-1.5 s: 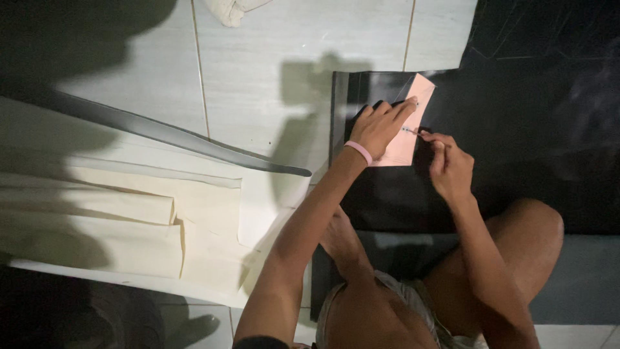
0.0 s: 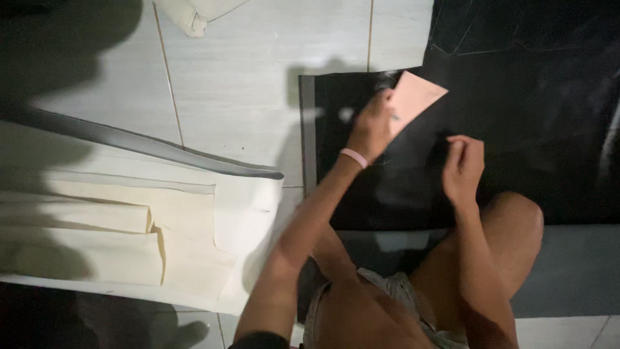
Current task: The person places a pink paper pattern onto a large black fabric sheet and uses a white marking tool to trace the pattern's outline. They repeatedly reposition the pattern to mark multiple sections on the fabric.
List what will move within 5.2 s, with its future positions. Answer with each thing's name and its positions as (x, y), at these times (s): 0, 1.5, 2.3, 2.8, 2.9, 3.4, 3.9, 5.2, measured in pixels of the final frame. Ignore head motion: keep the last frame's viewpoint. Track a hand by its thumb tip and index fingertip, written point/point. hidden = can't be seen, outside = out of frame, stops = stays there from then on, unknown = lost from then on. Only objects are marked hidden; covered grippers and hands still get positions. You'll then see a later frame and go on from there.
thin marking pen: hidden hidden hidden hidden (450, 90) (396, 148) (419, 68) (417, 154)
left hand: (392, 108)/(394, 100) (388, 147)/(398, 105) (388, 147)/(398, 104) (416, 126)/(418, 99) (399, 143)/(417, 120) (397, 149)/(414, 127) (422, 136)/(423, 102) (404, 122)/(423, 100)
right hand: (453, 142)/(455, 138) (399, 152)/(428, 111) (397, 149)/(427, 110) (481, 103)/(479, 98) (467, 108)/(460, 99) (410, 151)/(400, 144) (433, 68)/(428, 66) (433, 161)/(425, 157)

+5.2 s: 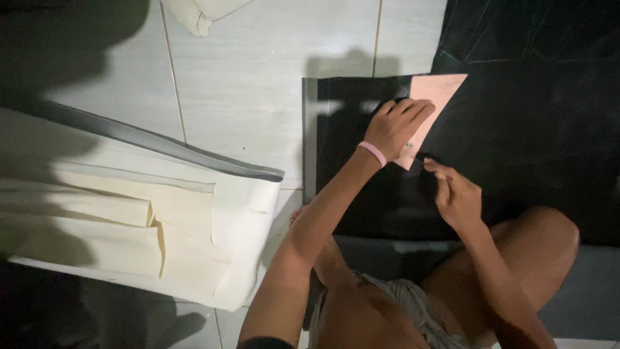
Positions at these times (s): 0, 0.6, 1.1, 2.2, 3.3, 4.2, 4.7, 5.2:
pink paper pattern: (423, 111) (423, 109) (415, 102) (393, 148) (449, 127) (450, 121) (450, 122) (444, 114)
thin marking pen: (422, 162) (431, 122) (441, 130) hidden hidden hidden hidden hidden
left hand: (411, 128)/(431, 106) (397, 142)/(425, 102) (394, 136)/(422, 120) (410, 144)/(413, 119) (417, 148)/(442, 110) (415, 154)/(444, 111) (415, 155)/(447, 112) (438, 137)/(456, 120)
right hand: (438, 170)/(431, 166) (454, 132)/(446, 127) (471, 140)/(460, 132) (586, 180)/(552, 163) (436, 163)/(467, 126) (433, 160)/(465, 125) (434, 160)/(466, 125) (504, 124)/(515, 114)

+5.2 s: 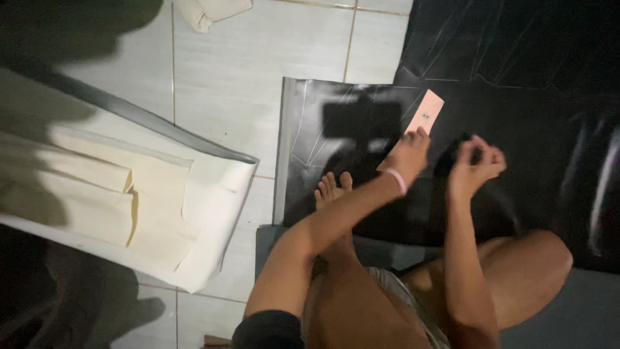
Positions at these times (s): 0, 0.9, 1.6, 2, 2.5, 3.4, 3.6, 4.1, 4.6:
pink paper pattern: (413, 134) (414, 134) (414, 136) (414, 135) (416, 135) (417, 135) (416, 134) (399, 126) (453, 131)
thin marking pen: hidden (441, 91) (408, 146) (391, 174) (427, 141) (438, 114) (436, 114) hidden hidden
left hand: (407, 154)/(422, 140) (402, 148)/(423, 134) (407, 139)/(418, 133) (411, 135)/(418, 133) (403, 144)/(409, 138) (407, 149)/(425, 144) (410, 150)/(419, 148) (412, 137)/(407, 106) (420, 150)/(428, 114)
right hand: (457, 142)/(468, 136) (452, 93)/(444, 86) (443, 161)/(438, 153) (410, 188)/(397, 176) (447, 144)/(440, 141) (455, 115)/(447, 113) (456, 116)/(448, 114) (535, 162)/(522, 161) (440, 174)/(469, 139)

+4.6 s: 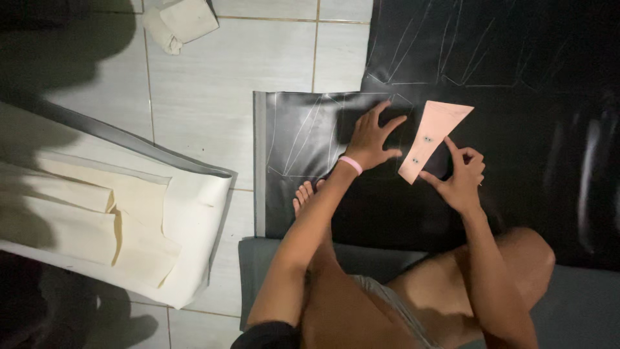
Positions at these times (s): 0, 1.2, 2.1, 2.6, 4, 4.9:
thin marking pen: hidden hidden hidden hidden (431, 182) (428, 154)
left hand: (399, 155)/(403, 119) (401, 166)/(414, 127) (412, 166)/(425, 152) (432, 156)/(430, 141) (401, 159)/(426, 125) (403, 160)/(426, 118)
right hand: (421, 177)/(448, 141) (415, 171)/(442, 135) (427, 165)/(416, 161) (440, 110)/(433, 103) (440, 188)/(433, 181) (449, 157)/(440, 150)

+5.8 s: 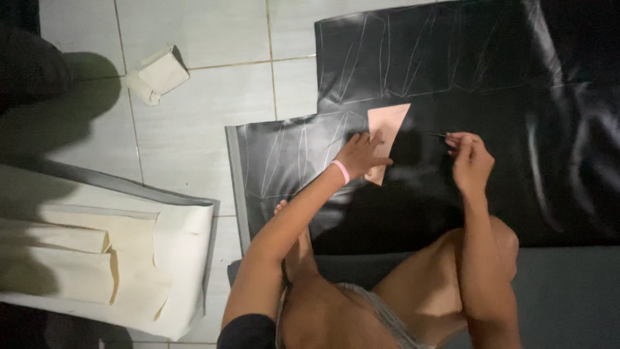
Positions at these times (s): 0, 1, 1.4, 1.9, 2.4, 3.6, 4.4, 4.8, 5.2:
pink paper pattern: (384, 138) (353, 137) (389, 153) (427, 162) (416, 151) stops
left hand: (371, 171)/(394, 161) (367, 172)/(375, 135) (402, 143)/(394, 133) (391, 174)/(401, 142) (388, 178)/(404, 145) (388, 182)/(403, 146) (389, 180)/(404, 145) (388, 179)/(400, 145) (398, 179)/(415, 168)
right hand: (465, 134)/(453, 135) (460, 130)/(446, 131) (471, 133)/(459, 138) (413, 178)/(445, 135) (411, 177)/(435, 136) (407, 178)/(427, 137) (407, 177)/(427, 137) (410, 175)/(430, 136) (430, 156)/(423, 146)

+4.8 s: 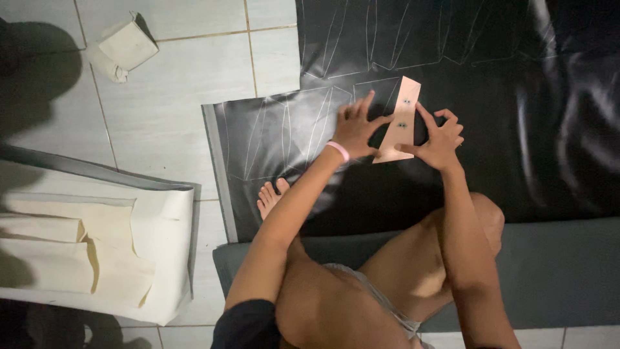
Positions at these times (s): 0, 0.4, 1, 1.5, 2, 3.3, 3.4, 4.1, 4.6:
thin marking pen: hidden hidden (380, 157) (412, 76) (427, 86) (383, 167) (384, 167) (411, 125) (415, 102)
left hand: (375, 157)/(388, 120) (386, 156)/(403, 145) (400, 161)/(417, 138) (405, 141)/(408, 127) (396, 137)/(404, 117) (396, 137)/(399, 132) (396, 137)/(399, 132) (386, 141)/(394, 136) (386, 143)/(402, 132)
right hand: (398, 152)/(418, 111) (418, 131)/(411, 121) (392, 156)/(380, 157) (421, 71)/(415, 69) (438, 87)/(434, 83) (397, 174)/(385, 164) (398, 174)/(387, 166) (427, 125)/(420, 123) (435, 104)/(427, 103)

